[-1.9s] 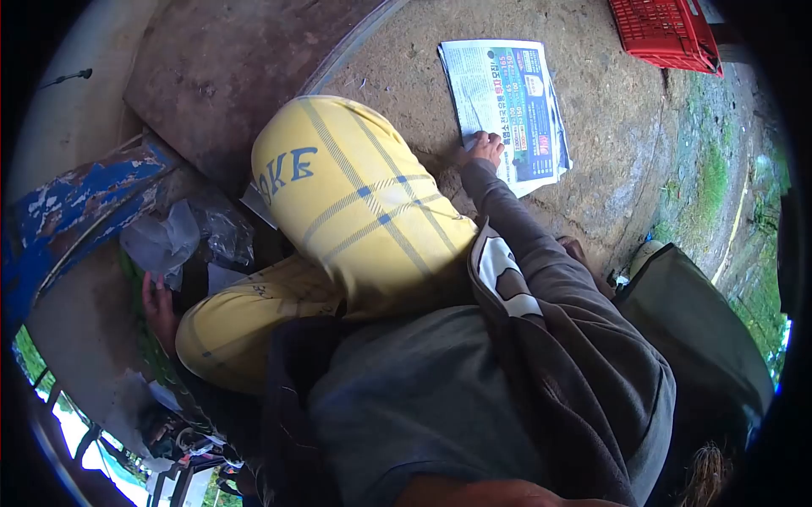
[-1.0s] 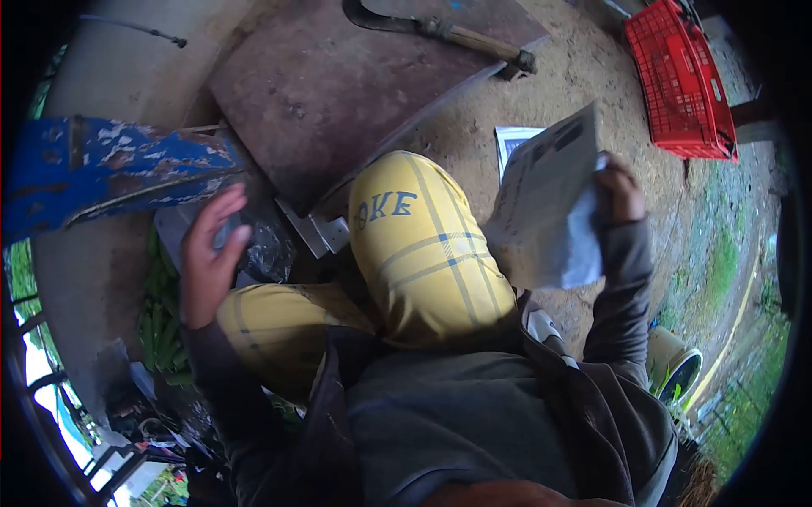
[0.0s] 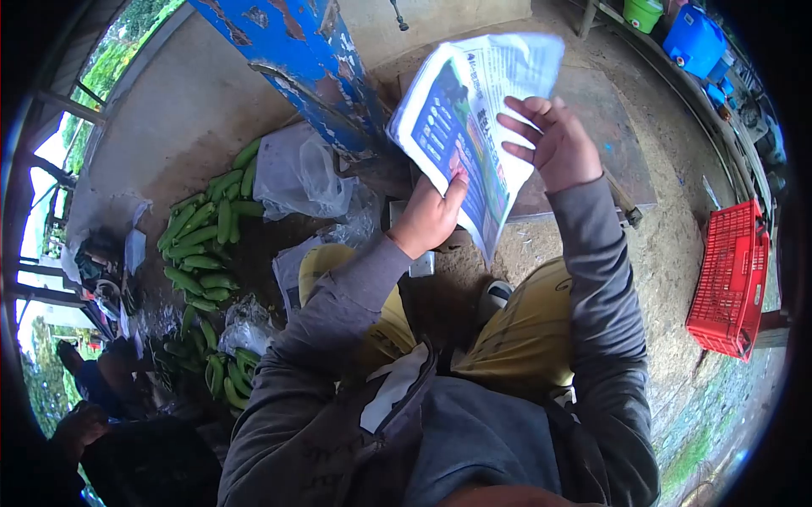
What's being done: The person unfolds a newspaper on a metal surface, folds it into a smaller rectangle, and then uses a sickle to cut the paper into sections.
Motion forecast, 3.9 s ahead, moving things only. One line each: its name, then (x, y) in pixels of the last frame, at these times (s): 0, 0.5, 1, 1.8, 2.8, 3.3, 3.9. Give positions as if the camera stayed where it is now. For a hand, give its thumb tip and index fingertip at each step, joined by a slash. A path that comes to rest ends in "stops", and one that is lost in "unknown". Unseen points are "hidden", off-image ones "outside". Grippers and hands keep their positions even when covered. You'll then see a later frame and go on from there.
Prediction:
printed multi-page newspaper: (469, 127) (471, 110) (482, 135) (471, 126) (490, 132) stops
left hand: (462, 175)/(467, 160) (482, 191)/(482, 148) (507, 205)/(500, 152) (471, 192)/(458, 133) (467, 176)/(464, 129) (464, 177)/(462, 131) (468, 179)/(468, 140)
right hand: (555, 104)/(525, 105) (455, 172)/(474, 124) (495, 159)/(490, 127) (505, 144)/(496, 125) (517, 143)/(507, 130) stops

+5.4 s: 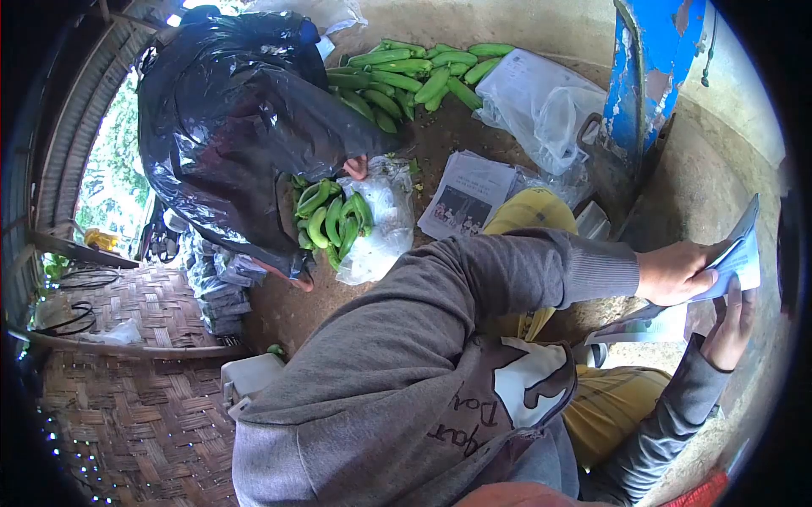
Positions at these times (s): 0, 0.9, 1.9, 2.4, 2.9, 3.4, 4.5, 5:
printed multi-page newspaper: (733, 264) (734, 263) (706, 261) (728, 265) (733, 265) (726, 258) (692, 246) (690, 246)
curved sickle with wooden handle: hidden hidden hidden hidden hidden (725, 403) (725, 403) (753, 343)
left hand: (711, 280)/(731, 248) (713, 281)/(723, 261) (696, 181)/(700, 176) (690, 150)/(691, 150) (692, 148)/(690, 146) (675, 155)/(680, 155) (662, 142)/(670, 143) (670, 144)/(674, 143)

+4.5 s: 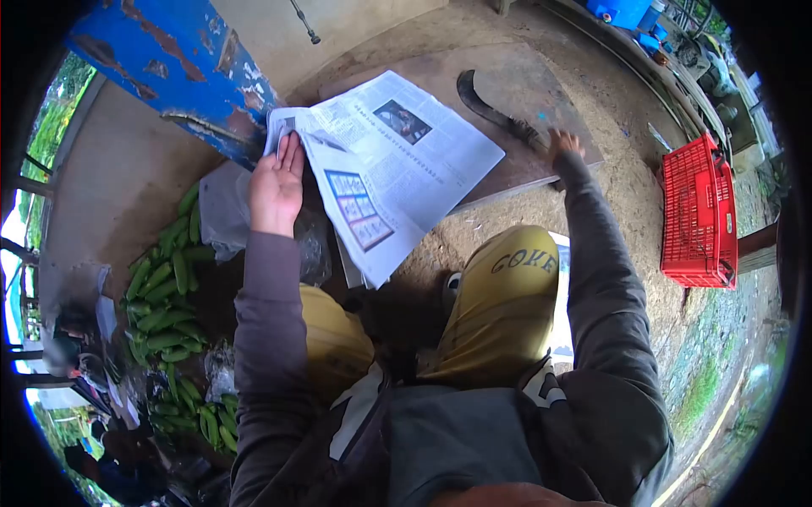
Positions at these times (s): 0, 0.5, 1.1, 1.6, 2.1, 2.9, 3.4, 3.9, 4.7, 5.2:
printed multi-page newspaper: (381, 165) (378, 168) (394, 169) (482, 170) (409, 175) (328, 159) (327, 165) (324, 167) (362, 161) (373, 170)
curved sickle with wooden handle: (518, 127) (542, 113) (529, 105) stops
left hand: (272, 153)/(282, 140) (276, 146)/(284, 137) (296, 131)/(302, 119) (353, 163)/(345, 128) (403, 158)/(389, 127) (375, 165)/(341, 127) (370, 167)/(345, 132) (363, 163)/(344, 131) (365, 155)/(354, 120) (352, 161)/(366, 132)
right hand: (540, 150)/(549, 128) (562, 146)/(571, 137) (389, 263)/(383, 229) (342, 123)/(346, 112) (387, 136)/(378, 110) (376, 130)/(364, 119) (382, 134)/(368, 125) (378, 131)/(365, 125) (358, 145)/(354, 127) (357, 142)/(355, 128)

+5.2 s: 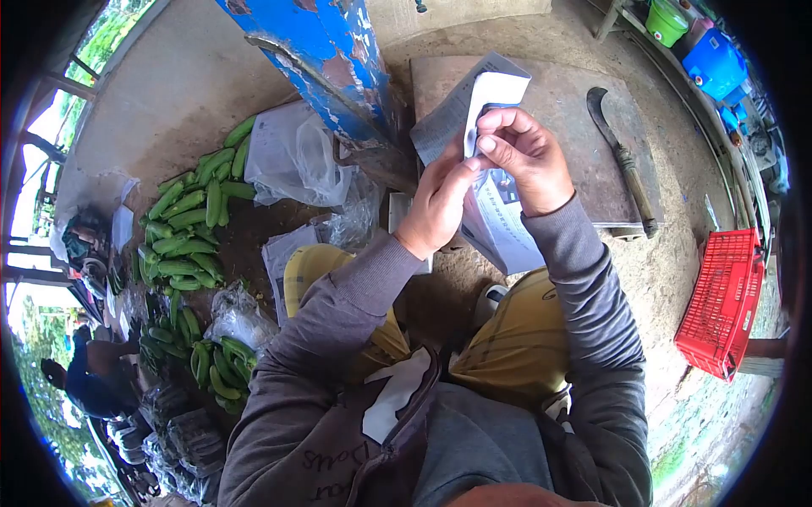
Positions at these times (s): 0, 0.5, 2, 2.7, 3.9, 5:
printed multi-page newspaper: (488, 177) (486, 174) (631, 118) (659, 178) (628, 195) (540, 193)
single folded newspaper sheet with dark photo: hidden hidden hidden hidden (740, 154) (614, 330)
left hand: (471, 160)/(488, 131) (453, 149)/(479, 138) (390, 113)/(399, 105) (434, 113)/(445, 112) (400, 138)/(409, 131) (390, 144)/(395, 136)

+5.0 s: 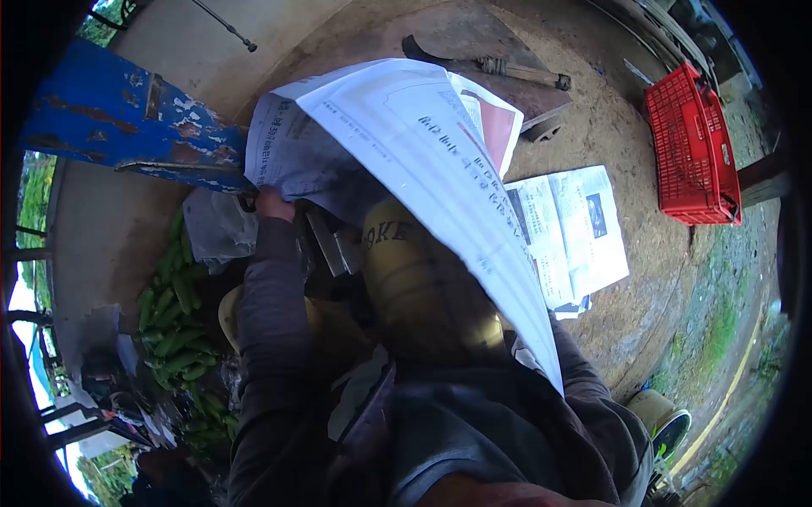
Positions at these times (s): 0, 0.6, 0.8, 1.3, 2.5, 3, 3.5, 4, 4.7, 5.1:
printed multi-page newspaper: (419, 146) (413, 142) (407, 140) (409, 155) (383, 114) (357, 112) (360, 120) (376, 126) (369, 129) (377, 126)
single folded newspaper sheet with dark photo: (568, 234) (538, 219) stops
left hand: (265, 180)/(269, 170) (266, 178)/(272, 173) (287, 184)/(274, 179) (263, 182)/(272, 170) (284, 179)/(254, 178) (317, 138)/(318, 133) (316, 123)/(345, 126) (338, 117)/(346, 105) (338, 121)/(347, 107) (340, 123)/(353, 111)
right hand: (509, 270)/(521, 244) (549, 312)/(560, 299) (534, 294)/(544, 280) (522, 295)/(530, 284) (474, 24)/(453, 32) (394, 158)/(395, 164) (367, 157)/(365, 120) (355, 137)/(354, 104) (369, 137)/(365, 109) (376, 138)/(370, 109)

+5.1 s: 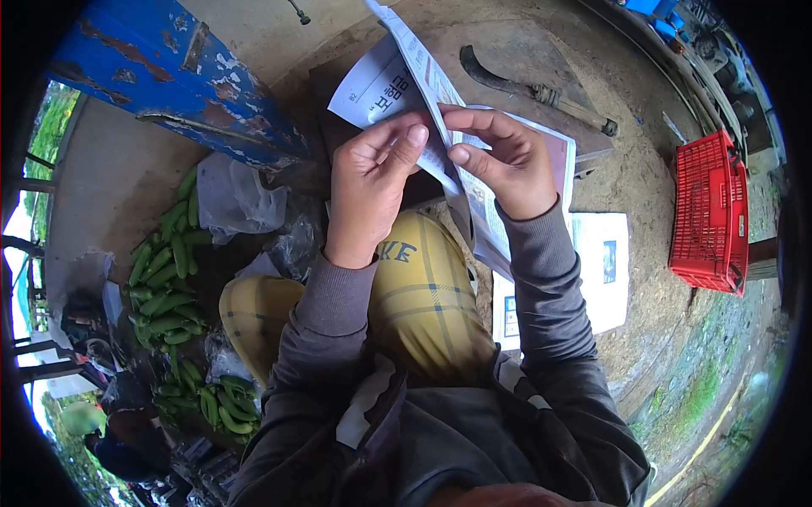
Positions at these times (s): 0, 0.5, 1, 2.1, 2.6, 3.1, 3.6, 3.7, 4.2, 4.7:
printed multi-page newspaper: (454, 142) (447, 140) (439, 135) (455, 92) (472, 114) (469, 126) (464, 134) (464, 134) (463, 134) (460, 140)
left hand: (419, 129)/(430, 118) (426, 137)/(427, 118) (413, 135)/(418, 125) (312, 159)/(319, 155) (314, 156)/(322, 159) (323, 167)/(321, 164) (319, 170)/(321, 166) (317, 171)/(320, 167) (312, 173)/(314, 170) (308, 178)/(306, 174)
right hand: (452, 155)/(449, 120) (444, 156)/(442, 124) (438, 162)/(439, 123) (498, 11)/outside (531, 247)/(526, 246) (544, 240)/(543, 234) (515, 264)/(513, 262) (514, 265)/(512, 263) (516, 267)/(514, 264) (531, 265)/(531, 264)

